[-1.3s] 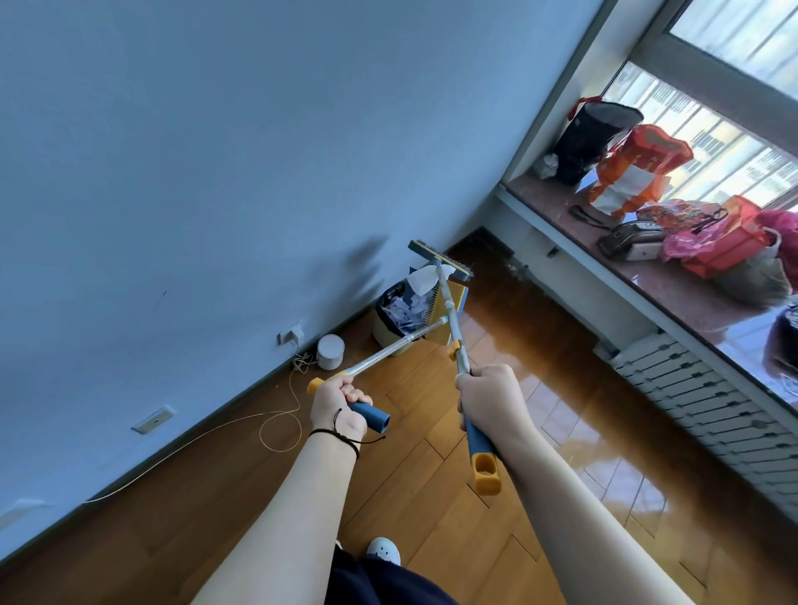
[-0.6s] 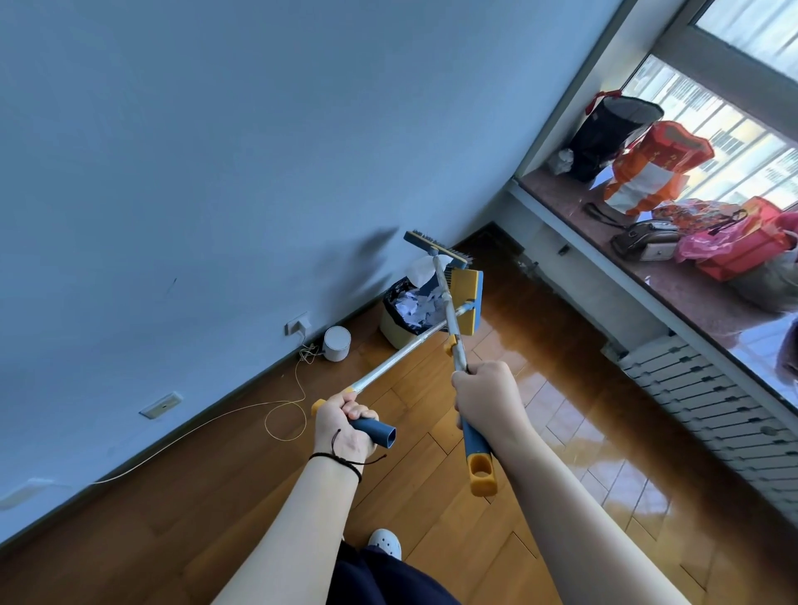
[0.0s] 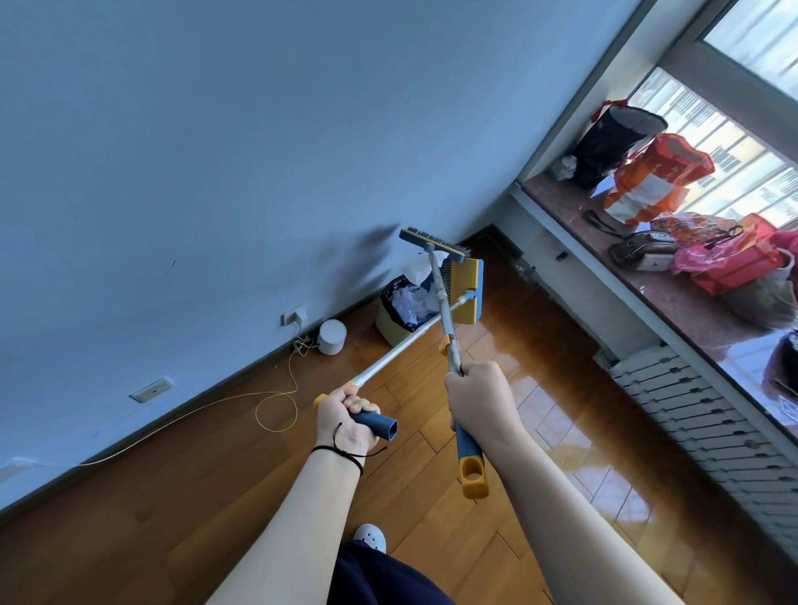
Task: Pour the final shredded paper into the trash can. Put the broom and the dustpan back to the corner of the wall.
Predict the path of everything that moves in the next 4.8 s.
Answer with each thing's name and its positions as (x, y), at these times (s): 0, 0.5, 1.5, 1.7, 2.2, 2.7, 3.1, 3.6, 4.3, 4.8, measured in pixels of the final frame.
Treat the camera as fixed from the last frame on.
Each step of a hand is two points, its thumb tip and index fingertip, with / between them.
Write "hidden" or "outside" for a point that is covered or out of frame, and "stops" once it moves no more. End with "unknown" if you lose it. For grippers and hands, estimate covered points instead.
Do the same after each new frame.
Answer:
broom with blue and yellow handle: (446, 318) (442, 322) (445, 329) (444, 329) (443, 325) (446, 316) (446, 321) (456, 315) (505, 313) (553, 291)
long-handled yellow and blue dustpan: (463, 293) (458, 294) (464, 292) (463, 291) (459, 291) (465, 286) (446, 294) (466, 295) (474, 307) (532, 309)
left hand: (363, 395)/(354, 393) (357, 403)/(344, 406) (359, 410)/(343, 415) (359, 407)/(343, 414) (361, 390)/(352, 388) (363, 378)/(353, 373) (370, 348)/(358, 351) (385, 332)/(378, 330) (456, 296)/(444, 303) (537, 283)/(528, 272)
right hand: (454, 378)/(448, 385) (450, 383)/(446, 390) (452, 389)/(447, 392) (450, 387)/(445, 392) (448, 381)/(445, 388) (454, 371)/(449, 377) (451, 374)/(444, 379) (459, 363)/(451, 368) (507, 334)/(504, 335) (559, 302)/(551, 304)

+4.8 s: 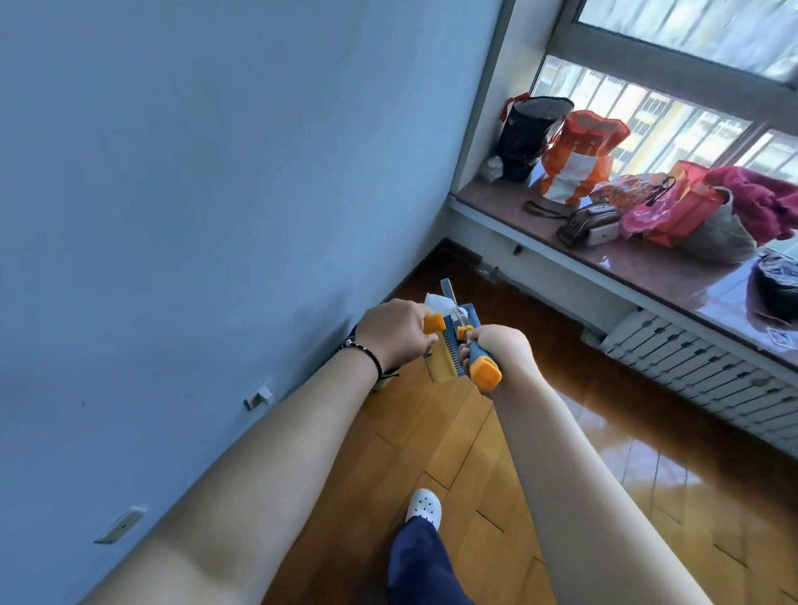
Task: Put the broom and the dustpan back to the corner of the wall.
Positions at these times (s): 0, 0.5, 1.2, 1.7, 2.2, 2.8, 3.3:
broom with blue and yellow handle: (461, 328) (498, 250) (465, 197) (436, 202) (394, 191) (390, 174) (392, 164)
long-handled yellow and blue dustpan: (446, 353) (483, 272) (440, 228) (428, 228) (419, 218) (421, 209) (423, 211)
left hand: (438, 329)/(430, 317) (479, 253)/(470, 249) (432, 210)/(429, 211) (414, 204)/(414, 206) (399, 193)/(395, 193) (385, 176)/(387, 179) (377, 161)/(375, 166)
right hand: (467, 341)/(466, 340) (504, 254)/(500, 258) (471, 197)/(465, 194) (434, 202)/(431, 200) (401, 195)/(400, 197) (396, 178)/(399, 178) (389, 166)/(395, 168)

